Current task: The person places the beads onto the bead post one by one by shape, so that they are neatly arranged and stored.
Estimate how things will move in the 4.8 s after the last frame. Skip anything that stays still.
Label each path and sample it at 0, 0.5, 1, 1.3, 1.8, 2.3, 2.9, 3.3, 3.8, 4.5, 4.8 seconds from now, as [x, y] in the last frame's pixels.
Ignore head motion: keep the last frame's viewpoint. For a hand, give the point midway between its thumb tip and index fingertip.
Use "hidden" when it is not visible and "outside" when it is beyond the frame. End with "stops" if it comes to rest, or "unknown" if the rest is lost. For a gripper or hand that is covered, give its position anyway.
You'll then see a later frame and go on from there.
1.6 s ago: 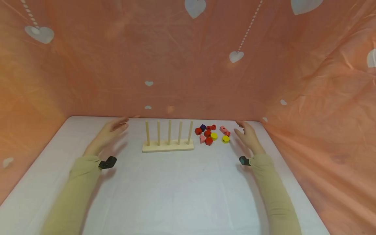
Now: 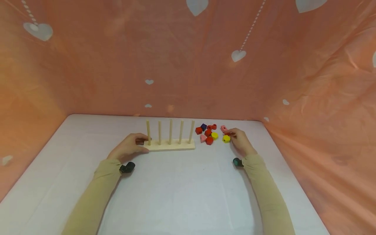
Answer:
small red round bead: [229, 134] [231, 135] [233, 130] [226, 120] [203, 107] [165, 113] [150, 118] [149, 121] [150, 123] [150, 132] [151, 137]
right hand: [226, 135] [227, 135] [228, 130] [222, 120] [200, 108] [161, 113] [145, 118] [145, 121] [146, 123] [147, 132] [147, 137]

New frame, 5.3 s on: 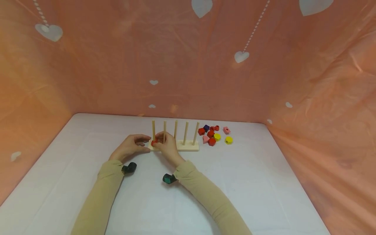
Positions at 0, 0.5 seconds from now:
right hand: [152, 141] [159, 138]

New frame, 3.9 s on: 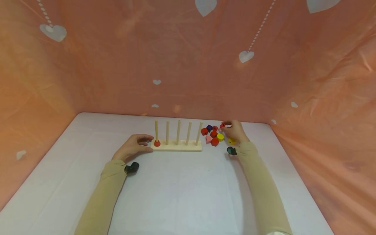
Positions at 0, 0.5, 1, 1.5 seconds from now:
small red round bead: [223, 127] [222, 115] [204, 108] [178, 114]
right hand: [219, 126] [220, 115] [202, 108] [175, 114]

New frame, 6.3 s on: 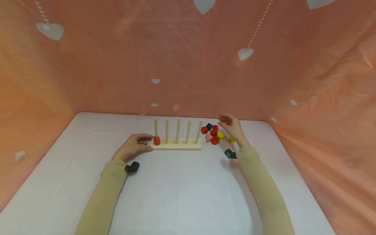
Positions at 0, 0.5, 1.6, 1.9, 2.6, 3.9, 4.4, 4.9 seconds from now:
small red round bead: [215, 127] [215, 127] [215, 128] [214, 127] [215, 127] [213, 107] [185, 107] [161, 117]
right hand: [217, 119] [214, 124] [213, 128] [212, 126] [212, 127] [211, 107] [183, 108] [157, 116]

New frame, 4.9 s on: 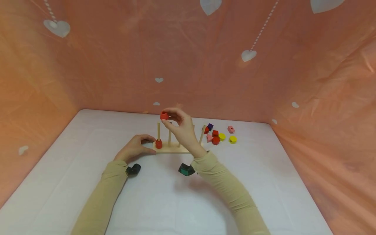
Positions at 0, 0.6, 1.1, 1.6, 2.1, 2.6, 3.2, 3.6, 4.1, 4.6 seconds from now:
small red round bead: [164, 116] [163, 120] [159, 121] [159, 130] [159, 139] stops
right hand: [160, 116] [158, 119] [156, 121] [157, 128] [156, 138] [158, 139] [170, 144] [187, 141] [218, 130] [236, 131]

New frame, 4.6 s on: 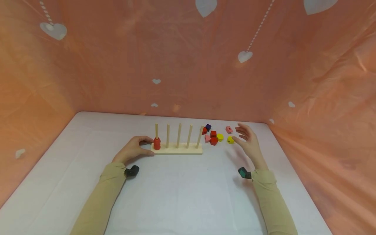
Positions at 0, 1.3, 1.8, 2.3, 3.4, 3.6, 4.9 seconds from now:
yellow bead: [231, 140] [231, 138] [230, 138] [228, 140] [213, 115] [204, 113] [168, 120]
right hand: [233, 131] [229, 139] [227, 139] [226, 140] [211, 115] [202, 114] [166, 119]

